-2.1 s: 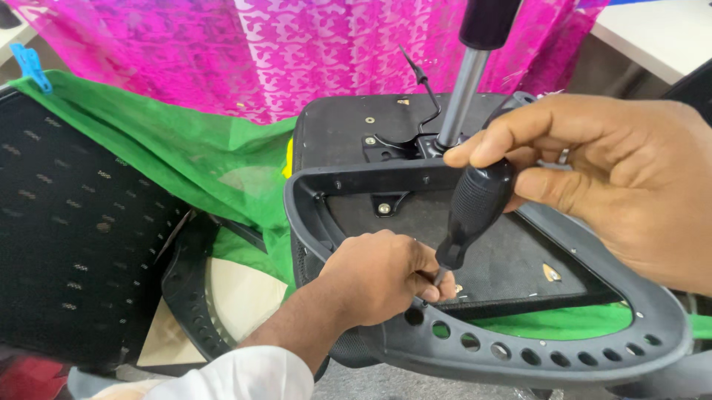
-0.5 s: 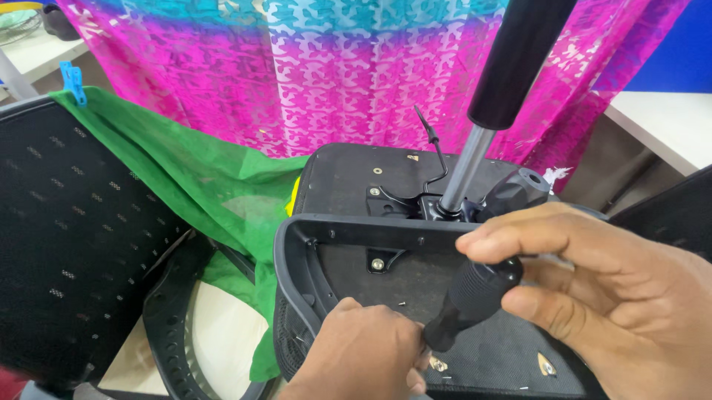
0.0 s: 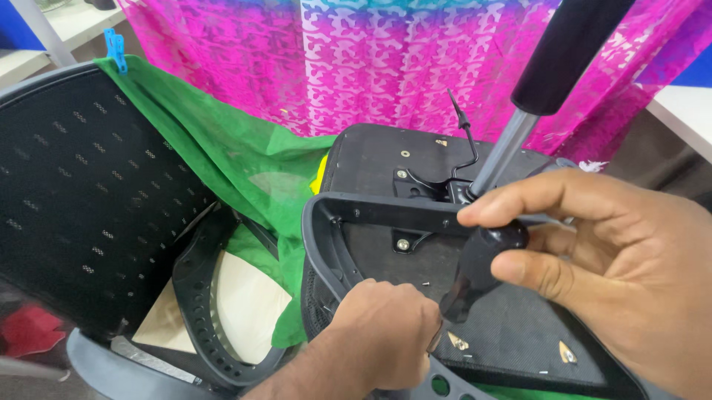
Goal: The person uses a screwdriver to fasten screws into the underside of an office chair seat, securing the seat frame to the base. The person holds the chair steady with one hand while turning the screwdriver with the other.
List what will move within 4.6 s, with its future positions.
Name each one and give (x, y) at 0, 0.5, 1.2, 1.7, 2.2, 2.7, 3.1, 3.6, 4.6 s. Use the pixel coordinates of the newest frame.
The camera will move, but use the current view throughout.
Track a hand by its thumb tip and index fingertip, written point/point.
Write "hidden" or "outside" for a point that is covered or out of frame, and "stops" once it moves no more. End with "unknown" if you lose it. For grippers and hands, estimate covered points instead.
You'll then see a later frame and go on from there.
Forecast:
black-handled screwdriver: (474, 276) (494, 291) (479, 296) (494, 295) (496, 295) (493, 305) (490, 291) (476, 299) outside
dark gray plastic armrest with holes: (445, 220) (432, 225) stops
left hand: (409, 354)/(415, 354) (420, 356)/(428, 340) (416, 368)/(417, 345) (413, 375)/(415, 356) (415, 366)/(418, 354) (408, 358)/(424, 358) (414, 366)/(421, 351) (414, 368)/(422, 355) (414, 367)/(418, 350)
right hand: (510, 263)/(493, 225) (544, 264)/(555, 236) (542, 280)/(527, 221) (551, 281)/(538, 239) (541, 286)/(534, 235) (557, 303)/(528, 253) (532, 294)/(515, 243) (530, 294)/(491, 247) outside

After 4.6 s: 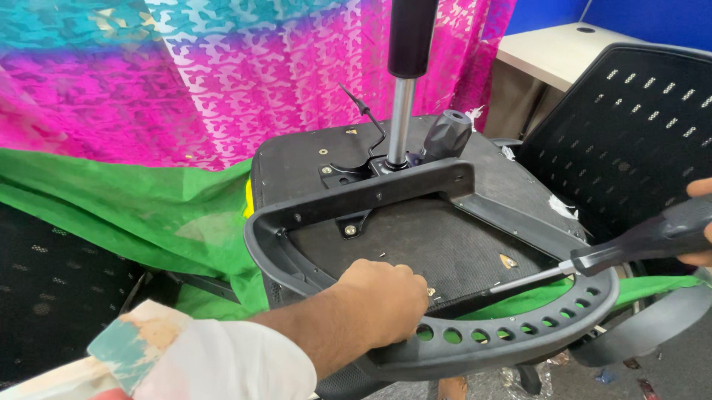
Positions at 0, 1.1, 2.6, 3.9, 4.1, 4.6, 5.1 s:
black-handled screwdriver: (623, 249) (590, 244) (583, 241) (619, 247) (616, 247) (567, 237) (561, 241)
left hand: (404, 321)/(402, 307) (415, 327)/(408, 328) (352, 243)/(350, 244) (499, 317)/(508, 312) (501, 314)/(507, 312) (496, 305)/(499, 310) (493, 307)/(496, 311)
right hand: (669, 211)/(662, 194) (647, 210)/(635, 197) (643, 214)/(626, 197) (665, 212)/(652, 178) (653, 207)/(637, 165) (608, 205)/(591, 162) (624, 211)/(596, 175)

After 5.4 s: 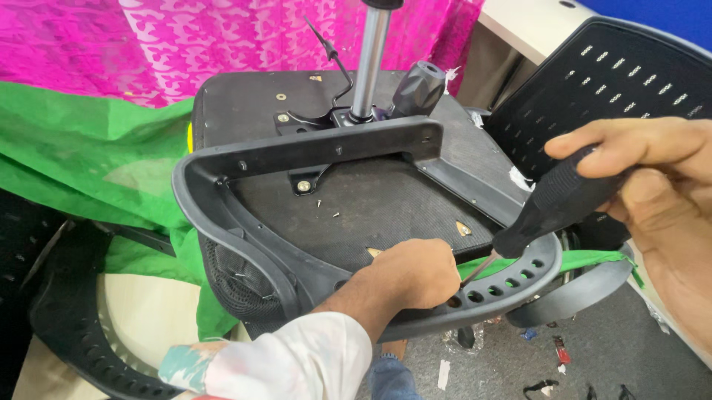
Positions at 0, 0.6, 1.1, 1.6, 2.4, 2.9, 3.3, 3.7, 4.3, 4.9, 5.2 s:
black-handled screwdriver: (536, 216) (548, 208) (541, 206) (541, 233) (529, 220) (537, 201) (526, 208) (494, 234) (529, 211) (534, 212) (536, 208)
left hand: (441, 277)/(440, 284) (451, 274)/(449, 281) (450, 276)/(450, 279) (444, 276)/(447, 280) (443, 270)/(437, 274) (441, 276)/(442, 280) (442, 276)/(440, 281) (448, 279)/(445, 290) (452, 277)/(447, 289) (457, 278)/(442, 285) (459, 278)/(443, 284)
right hand: (638, 167)/(595, 157) (617, 164)/(575, 143) (631, 154)/(588, 136) (614, 152)/(600, 184) (543, 198)/(512, 154) (565, 155)/(569, 98) (580, 141)/(543, 134) (562, 183)/(513, 186) (587, 167)/(582, 152) (594, 180)/(598, 145) (594, 179)/(593, 151)

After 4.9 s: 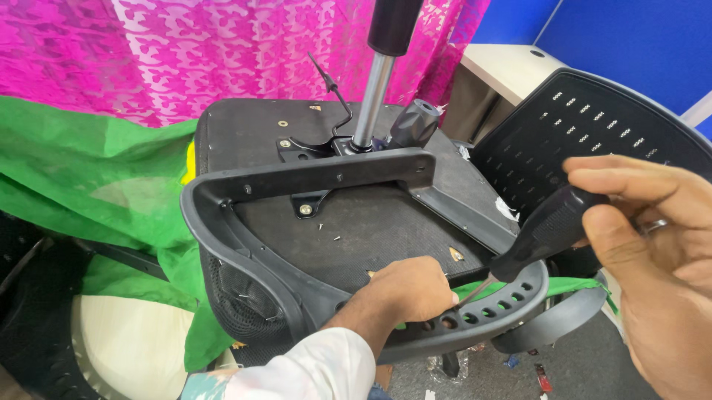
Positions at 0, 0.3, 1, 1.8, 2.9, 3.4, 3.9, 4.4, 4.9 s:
black-handled screwdriver: (532, 242) (532, 238) (534, 240) (549, 247) (557, 246) (558, 249) (576, 255) (609, 266) (609, 258)
left hand: (452, 301)/(436, 308) (454, 301)/(438, 307) (452, 302)/(442, 308) (455, 302)/(446, 306) (456, 307)/(451, 313) (457, 316)/(461, 310) (439, 324)/(458, 309) (455, 316)/(448, 311) (452, 289)/(464, 282)
right hand: (585, 215)/(587, 185) (584, 214)/(582, 189) (586, 224)/(584, 194) (572, 229)/(617, 185) (605, 233)/(610, 191) (607, 236)/(606, 196) (644, 231)/(646, 199) (694, 246)/(675, 211) (684, 239)/(682, 209)

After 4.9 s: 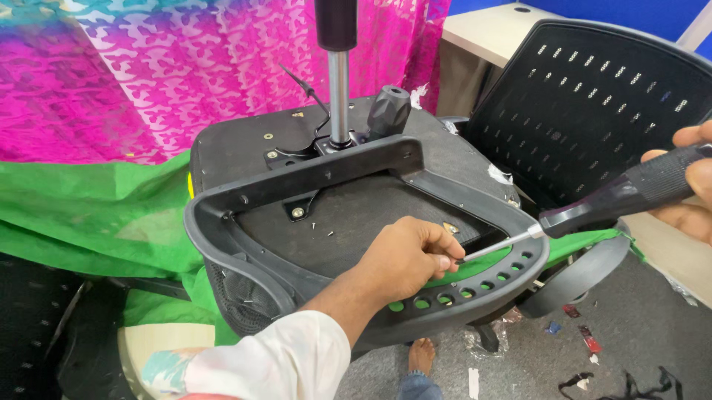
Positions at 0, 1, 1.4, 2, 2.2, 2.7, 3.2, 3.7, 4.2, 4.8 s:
black-handled screwdriver: (601, 206) (588, 220) (577, 226) (510, 202) (500, 204) (492, 205) (492, 206) (504, 205) (524, 202) (618, 186)
left hand: (446, 264)/(458, 256) (448, 292)/(454, 283) (453, 291)/(454, 287) (451, 294)/(452, 285) (451, 297)/(452, 286) (453, 294)/(457, 288) (442, 295)/(456, 291) (454, 303)/(446, 292) (456, 294)/(446, 286) (457, 300)/(437, 300)
right hand: (670, 172)/(667, 142) (646, 196)/(636, 172) (641, 188)/(635, 166) (557, 185)/(553, 145) (535, 192)/(529, 152) (518, 179)/(515, 152) (518, 176)/(512, 157) (540, 174)/(534, 147) (576, 171)/(572, 136) (689, 153)/(696, 106)

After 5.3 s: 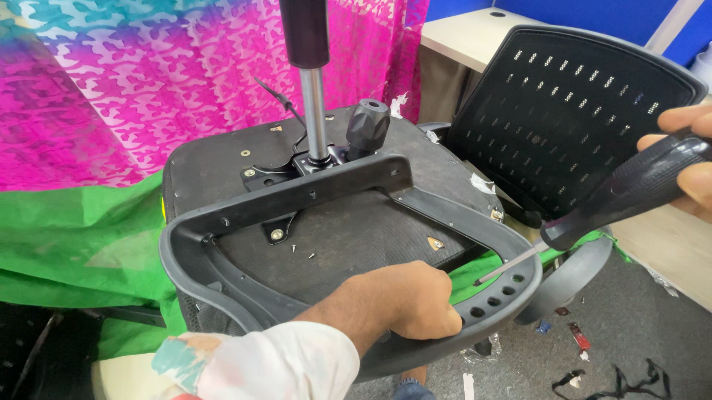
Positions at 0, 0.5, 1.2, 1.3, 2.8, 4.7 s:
black-handled screwdriver: (601, 208) (599, 209) (597, 212) (596, 211) (606, 229) hidden
left hand: (445, 318)/(424, 316) (435, 312)/(428, 303) (432, 313)/(423, 310) (435, 309)/(427, 306) (437, 302)/(424, 292) (442, 287)/(445, 282)
right hand: (671, 174)/(673, 130) (669, 176)/(666, 132) (661, 176)/(659, 134) (661, 177)/(657, 136) (672, 208)/(668, 167) unknown

